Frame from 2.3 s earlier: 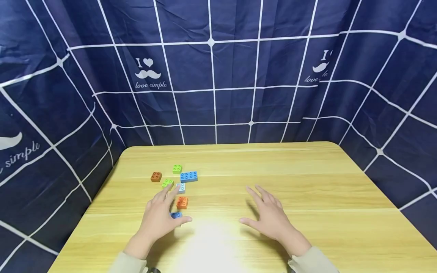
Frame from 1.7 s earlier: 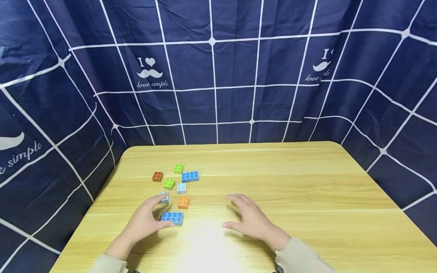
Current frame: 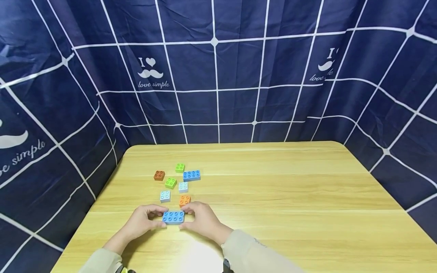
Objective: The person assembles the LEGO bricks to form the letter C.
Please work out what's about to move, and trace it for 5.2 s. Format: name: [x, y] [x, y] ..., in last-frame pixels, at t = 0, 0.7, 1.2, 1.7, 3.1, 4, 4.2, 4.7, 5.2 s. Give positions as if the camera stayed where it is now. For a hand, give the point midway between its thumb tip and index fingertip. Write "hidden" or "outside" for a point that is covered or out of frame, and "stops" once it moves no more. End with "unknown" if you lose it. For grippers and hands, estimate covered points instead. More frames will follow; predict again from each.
long blue brick: [173, 218] [187, 215] [211, 212] [227, 208] [235, 212] stops
orange square brick: [185, 200] [185, 200] [185, 200] [185, 200] [185, 200] [185, 200] [185, 200] [185, 200] [200, 199]
left hand: [173, 220] [187, 218] [211, 214] [228, 212] [236, 215] [192, 201] [190, 201] [192, 202] [206, 203]
right hand: [185, 220] [198, 218] [223, 213] [239, 211] [245, 216] stops

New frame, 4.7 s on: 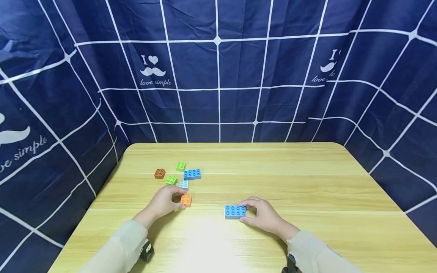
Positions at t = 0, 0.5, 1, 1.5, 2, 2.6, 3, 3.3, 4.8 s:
orange square brick: [186, 200] [201, 200] [224, 204] [240, 209] [246, 209] stops
left hand: [192, 201] [206, 203] [231, 207] [246, 213] [252, 213] [253, 212] [253, 211] [253, 212] [246, 209]

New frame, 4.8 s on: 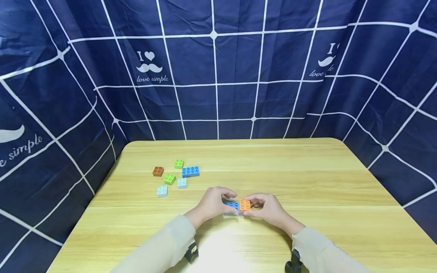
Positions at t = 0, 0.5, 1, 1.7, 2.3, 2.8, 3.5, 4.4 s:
light blue square brick: [162, 190] [162, 190] [162, 190] [162, 190] [162, 192] [182, 197] [214, 199] [223, 203]
left hand: [244, 206] [213, 195] [182, 190] [166, 192] [168, 195] [188, 200] [222, 202] [230, 208]

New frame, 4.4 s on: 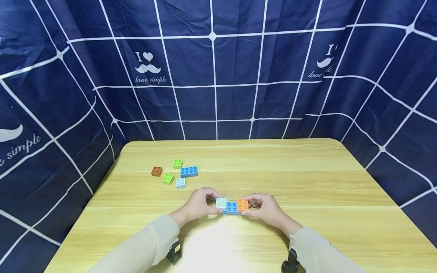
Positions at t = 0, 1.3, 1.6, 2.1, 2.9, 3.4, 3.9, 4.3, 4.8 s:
light blue square brick: [180, 183] [180, 183] [180, 183] [180, 183] [183, 183] [198, 186] [218, 191] [234, 195] [244, 199]
left hand: [228, 208] [218, 198] [195, 185] [186, 182] [190, 183] [205, 188] [226, 194] [242, 198] [253, 204]

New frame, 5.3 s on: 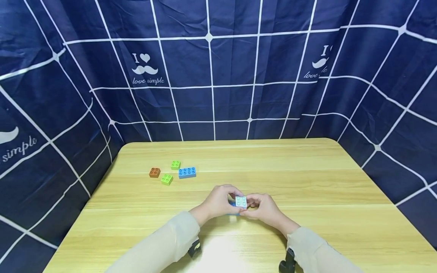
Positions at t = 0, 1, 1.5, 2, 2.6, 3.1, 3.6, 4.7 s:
lime green square brick: [167, 179] [167, 179] [167, 179] [167, 179] [167, 179] [167, 179] [167, 179] [191, 178]
left hand: [250, 206] [250, 207] [250, 207] [248, 207] [229, 195] [178, 175] [172, 179] [199, 179]

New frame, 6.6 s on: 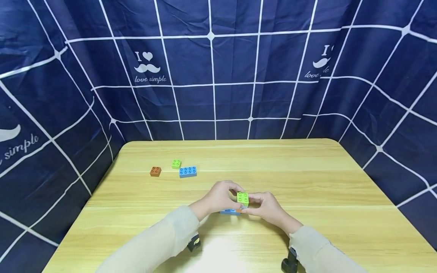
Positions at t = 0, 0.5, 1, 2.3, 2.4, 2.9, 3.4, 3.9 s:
left hand: [251, 202] [250, 203] [249, 202] [170, 162] [166, 162] [159, 168] [161, 171] [166, 176]

